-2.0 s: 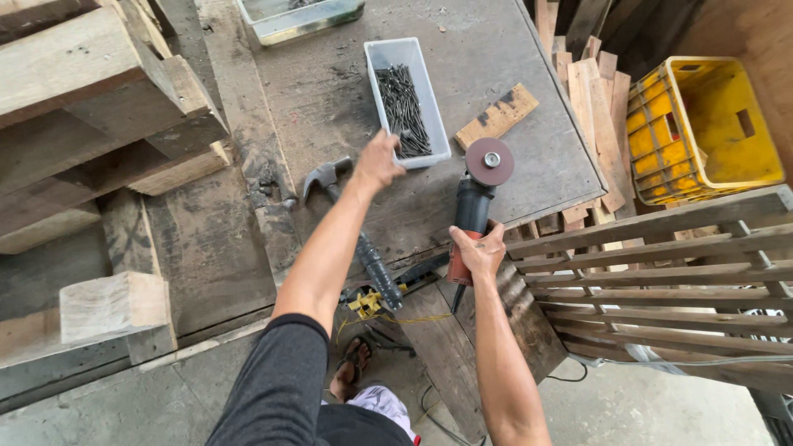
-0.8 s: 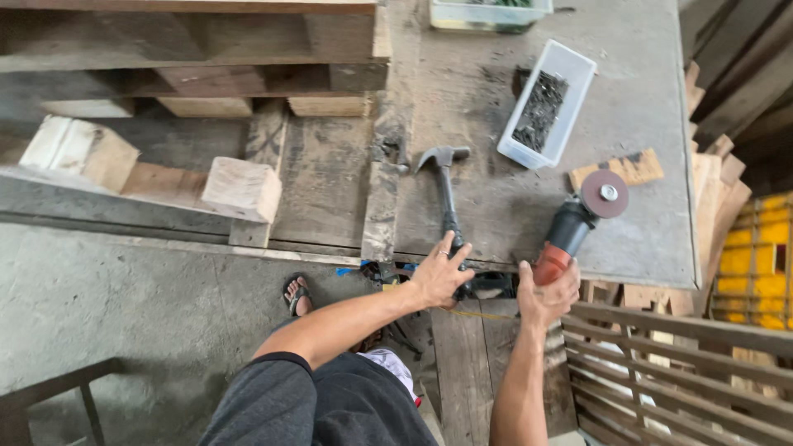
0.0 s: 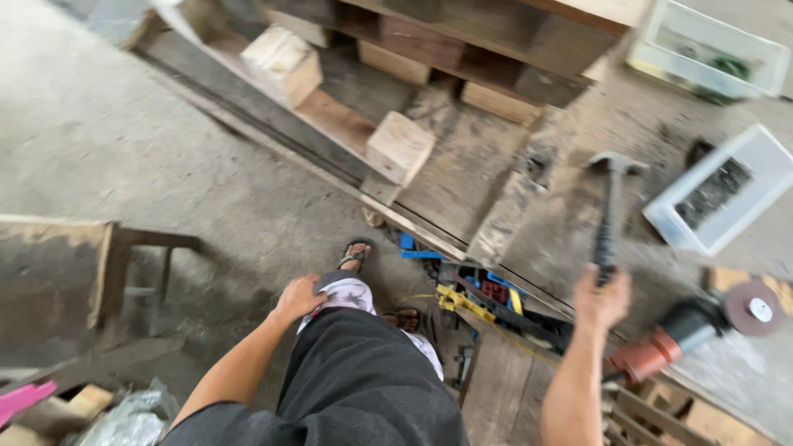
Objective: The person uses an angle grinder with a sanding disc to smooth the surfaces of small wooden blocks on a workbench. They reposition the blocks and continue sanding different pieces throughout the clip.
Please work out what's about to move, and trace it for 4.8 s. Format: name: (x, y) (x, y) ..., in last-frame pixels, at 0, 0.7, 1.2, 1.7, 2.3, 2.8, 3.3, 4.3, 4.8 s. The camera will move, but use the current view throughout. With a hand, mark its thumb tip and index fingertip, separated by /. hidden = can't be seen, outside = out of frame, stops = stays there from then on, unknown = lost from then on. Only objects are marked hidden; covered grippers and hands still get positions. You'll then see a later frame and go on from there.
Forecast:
wooden plank with three pale blocks: (285, 72) (304, 84) (322, 91) (219, 59) outside outside outside outside outside
orange-edged plank with three weathered blocks: (545, 15) (545, 15) (545, 15) (545, 15) (545, 15) (545, 15) (545, 15) outside outside
left hand: (331, 293)/(323, 275) (323, 101)/(284, 60) (321, 116)/(264, 67) (205, 67)/(150, 6) outside (107, 45)/outside outside outside outside
right hand: (592, 262)/(613, 266) (405, 204)/(463, 163) (448, 194)/(488, 168) (346, 156)/(375, 118) (176, 127)/(196, 110) (247, 130)/(275, 116) (216, 124)/(241, 102) (554, 60)/(668, 52) (554, 74)/(654, 68)

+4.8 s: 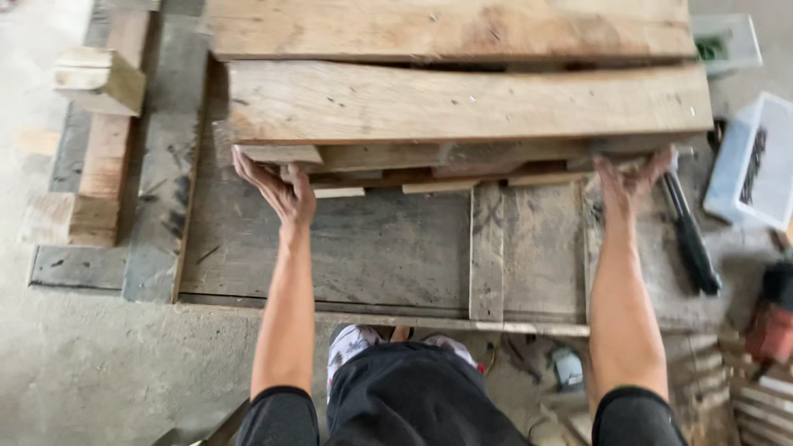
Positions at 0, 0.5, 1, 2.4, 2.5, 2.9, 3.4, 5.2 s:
orange-edged plank with three weathered blocks: (468, 114) (463, 108) (460, 98) (432, 279) (434, 280) (410, 287) (388, 288) (385, 284)
left hand: (293, 152)/(221, 132) (261, 159)/(243, 152) (246, 114)/(228, 114) (282, 254)/(242, 239) (277, 256)/(241, 241) (238, 269)/(213, 256) (225, 270)/(206, 253) (578, 369)/(570, 352)
right hand: (587, 138)/(691, 110) (584, 148)/(666, 120) (580, 155)/(667, 129) (559, 313)/(601, 303) (558, 315)/(602, 307) (544, 323)/(588, 308) (529, 315)/(573, 301) unknown

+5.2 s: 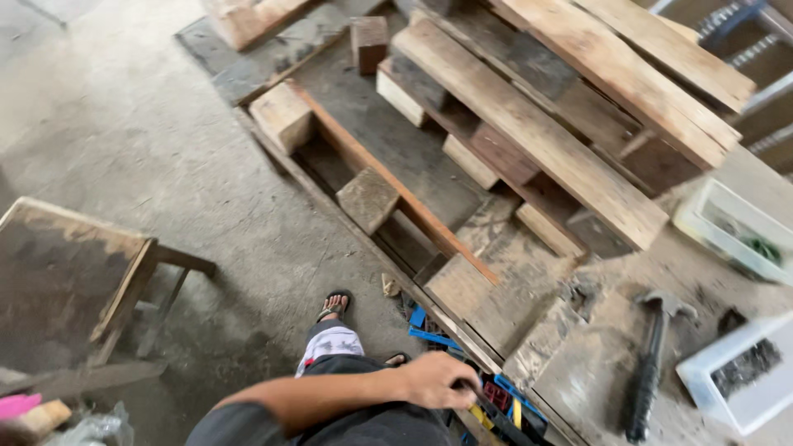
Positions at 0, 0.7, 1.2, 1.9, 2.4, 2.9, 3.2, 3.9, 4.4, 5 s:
red and black angle grinder: hidden (543, 405) (481, 416) (493, 417) (508, 419) (503, 422) (495, 394) (457, 388) (462, 412) (436, 381)
left hand: (471, 404)/(476, 392) (469, 424)/(492, 377) (382, 429)/(429, 409) (386, 422)/(420, 413) (398, 407)/(423, 403) (387, 437)/(439, 412) outside outside outside outside

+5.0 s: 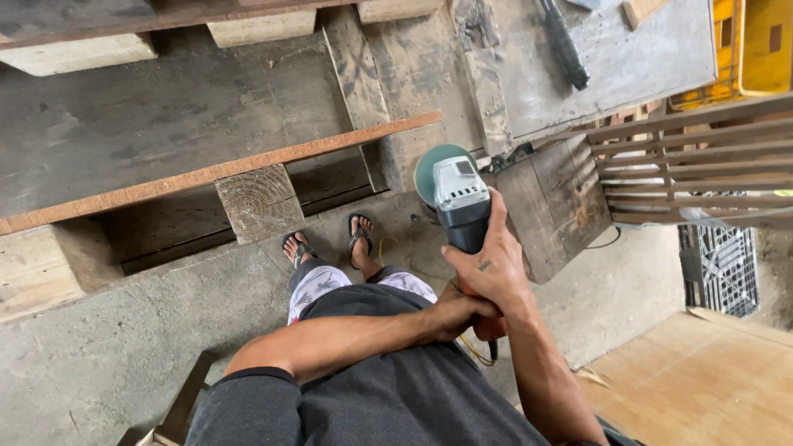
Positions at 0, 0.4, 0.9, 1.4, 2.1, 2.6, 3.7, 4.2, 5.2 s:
red and black angle grinder: (467, 229) (455, 228) (469, 229) (503, 230) (487, 240) (487, 231) (480, 185) (470, 194) (487, 219)
left hand: (500, 311)/(508, 281) (495, 308)/(502, 281) (497, 312)/(505, 282) (515, 311)/(521, 284) (517, 315)/(515, 293) (525, 295)/(522, 266) (519, 257)/(520, 239) (512, 268)/(511, 246) (520, 285)/(521, 258)
right hand: (456, 247)/(506, 185) (445, 247)/(493, 182) (450, 248)/(500, 186) (481, 243)/(539, 195) (473, 258)/(524, 196) (470, 237)/(518, 163) (468, 204)/(515, 135) (458, 216)/(500, 144) (467, 227)/(519, 156)

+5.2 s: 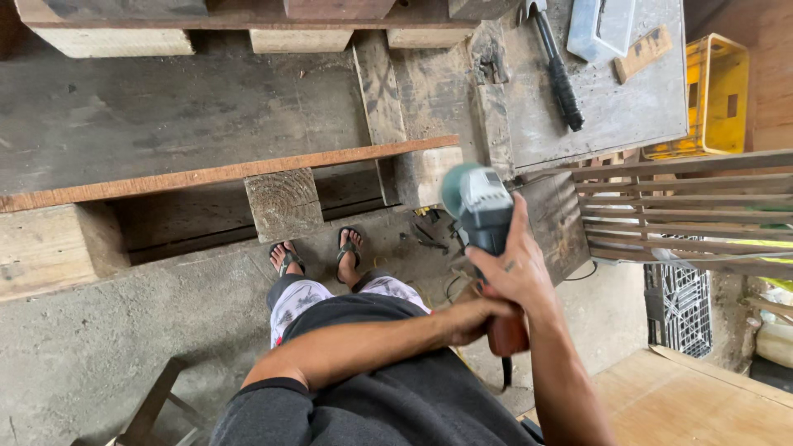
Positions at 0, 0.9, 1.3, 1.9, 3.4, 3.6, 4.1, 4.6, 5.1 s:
red and black angle grinder: (489, 242) (471, 233) (467, 246) (465, 216) (497, 187) (472, 192) (506, 176) (490, 171) (487, 175)
left hand: (515, 306)/(516, 281) (494, 303)/(497, 274) (490, 315)/(497, 287) (491, 284)/(495, 257) (517, 248)/(521, 226) (507, 253)/(512, 226) (532, 240)/(535, 219) (515, 233)/(518, 208) (511, 233)/(512, 209)
right hand: (473, 247)/(525, 186) (454, 245)/(506, 182) (450, 257)/(502, 196) (450, 228)/(505, 166) (476, 199)/(526, 132) (463, 203)/(509, 130) (491, 191)/(544, 125) (478, 187)/(521, 118) (477, 189)/(520, 119)

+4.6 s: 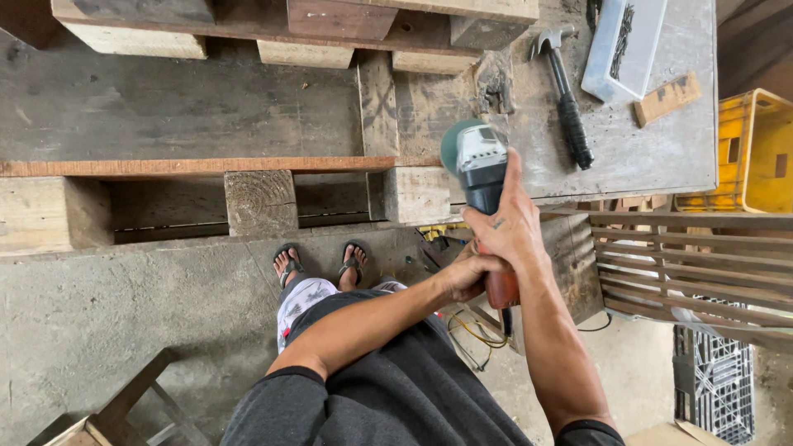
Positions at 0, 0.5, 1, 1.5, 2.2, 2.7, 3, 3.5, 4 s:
red and black angle grinder: (486, 199) (482, 203) (474, 203) (468, 210) (482, 210) (488, 235) (484, 221) (490, 235) (483, 239)
left hand: (507, 266)/(515, 241) (504, 266)/(510, 242) (500, 267)/(508, 243) (500, 272)/(507, 247) (510, 273)/(515, 250) (523, 295)/(522, 269) (522, 285)/(520, 265) (525, 293)/(521, 270) (513, 299)/(513, 271)
right hand: (469, 213)/(520, 148) (468, 215)/(518, 149) (461, 217)/(507, 150) (462, 223)/(505, 152) (471, 225)/(516, 159) (475, 248)/(518, 180) (472, 239)/(516, 173) (476, 245)/(518, 179) (468, 252)/(511, 185)

